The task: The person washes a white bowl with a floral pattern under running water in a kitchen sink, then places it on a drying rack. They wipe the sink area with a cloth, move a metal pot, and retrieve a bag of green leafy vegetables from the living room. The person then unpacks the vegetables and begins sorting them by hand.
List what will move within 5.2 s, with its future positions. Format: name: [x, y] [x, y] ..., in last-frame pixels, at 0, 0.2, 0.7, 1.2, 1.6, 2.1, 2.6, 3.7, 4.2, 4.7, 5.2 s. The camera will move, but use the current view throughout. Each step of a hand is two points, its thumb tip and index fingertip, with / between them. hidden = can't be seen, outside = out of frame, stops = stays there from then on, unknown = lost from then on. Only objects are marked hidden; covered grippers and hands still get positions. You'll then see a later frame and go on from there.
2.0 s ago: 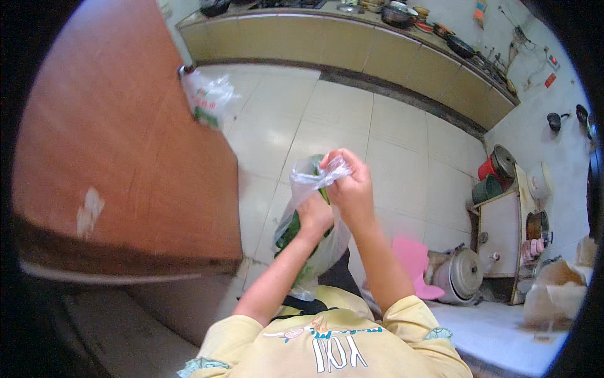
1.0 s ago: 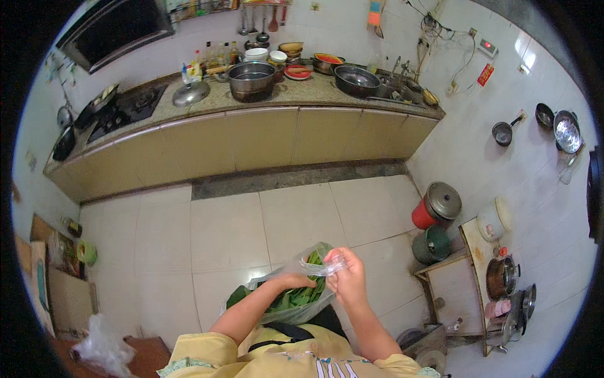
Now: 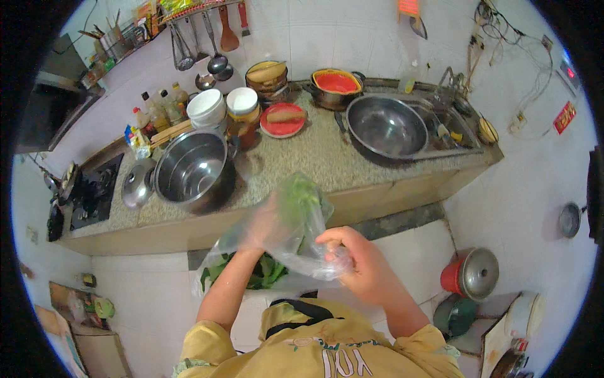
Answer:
clear plastic bag: [278, 236] [277, 188] [281, 187] [286, 189] [276, 191] [276, 181] [282, 184] [281, 178] [279, 180] [279, 183] [279, 177]
bunch of green leafy vegetables: [274, 241] [265, 201] [281, 193] [280, 196] [273, 196] [278, 178] [284, 172] [284, 165] [284, 167] [282, 171] [279, 172]
left hand: [297, 224]/[291, 197] [291, 181]/[289, 156] [310, 183]/[303, 173] [299, 196]/[299, 176] [281, 197]/[285, 180] [291, 174]/[289, 165] [303, 175]/[297, 154] [316, 167]/[296, 143] [309, 165]/[295, 142] [309, 177]/[295, 148] [306, 170]/[289, 146]
right hand: [330, 258]/[322, 242] [347, 204]/[338, 188] [323, 155]/[323, 138] [336, 151]/[338, 155] [321, 161]/[319, 160] [323, 153]/[322, 157] [320, 149]/[315, 153] [323, 142]/[321, 145] [324, 154]/[318, 149] [320, 155]/[314, 150] [314, 151]/[309, 150]

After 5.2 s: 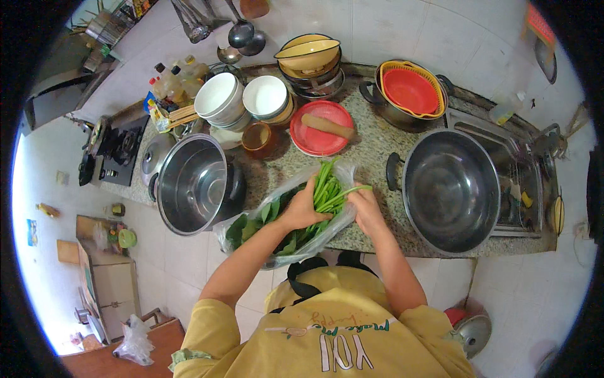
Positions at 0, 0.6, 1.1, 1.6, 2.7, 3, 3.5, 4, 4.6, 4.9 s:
clear plastic bag: [291, 219] [293, 220] [297, 221] [307, 219] [314, 222] [317, 227] [319, 233] [315, 239] stops
bunch of green leafy vegetables: [294, 210] [293, 202] [283, 190] [273, 191] [254, 205] [247, 204] [310, 202] [299, 204] [292, 202] [316, 199]
left hand: [328, 216]/[318, 174] [319, 213]/[318, 176] [297, 203]/[296, 175] [285, 195]/[279, 169] [262, 192]/[263, 165] [248, 191]/[252, 164] [355, 199]/[338, 151] [335, 203]/[318, 165] [315, 212]/[313, 181] [355, 198]/[335, 160]
right hand: [347, 195]/[342, 189] [355, 175]/[351, 172] [349, 181]/[351, 157] [335, 223]/[333, 221] [319, 206]/[322, 190] [348, 185]/[344, 180] [353, 199]/[355, 184] [335, 212]/[332, 190] [349, 186]/[349, 178] [361, 177]/[356, 171]

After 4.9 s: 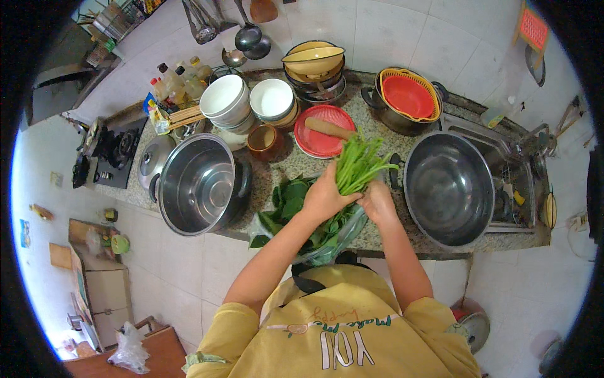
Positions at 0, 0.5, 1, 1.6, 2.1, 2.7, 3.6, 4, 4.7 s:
clear plastic bag: [330, 236] [317, 241] stops
pair of long green stems with leaves: hidden hidden [315, 198] [275, 167] [184, 161] [299, 106] [422, 177] [445, 195] [526, 207]
left hand: [359, 197]/[339, 161] [317, 219]/[317, 205] [314, 202]/[311, 194] [276, 177]/[279, 177] [172, 160]/[176, 149] [286, 64]/[290, 64] [423, 185]/[421, 183] [412, 206]/[418, 200] [500, 207]/[498, 193]
right hand: [363, 177]/[358, 172] [327, 224]/[339, 212] [331, 218]/[341, 213] [334, 216]/[313, 195] [323, 225]/[306, 210] [310, 239]/[291, 231] [434, 169]/[423, 159] [476, 177]/[468, 174] [548, 191]/[544, 188]

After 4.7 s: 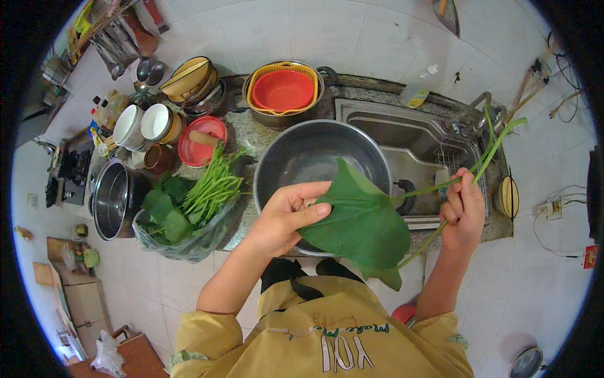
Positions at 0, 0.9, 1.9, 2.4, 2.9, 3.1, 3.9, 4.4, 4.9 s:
pair of long green stems with leaves: [411, 203] [444, 230] [431, 238] [487, 239] [503, 230] [500, 218] [493, 197] [480, 188] [455, 183]
left hand: [330, 207]/[344, 187] [369, 227]/[381, 207] [373, 237]/[379, 214] [444, 223]/[446, 218] [442, 168]/[443, 165] [426, 149]/[425, 147] [455, 194]/[454, 180] [418, 175]/[416, 171] [358, 184]/[361, 184]
right hand: [469, 175]/[461, 172] [493, 196]/[493, 197] [489, 202]/[489, 206] [514, 225]/[514, 227] [533, 216]/[530, 217] [534, 205]/[532, 206] [528, 183]/[525, 193] [513, 170]/[512, 174] [492, 157]/[493, 164]

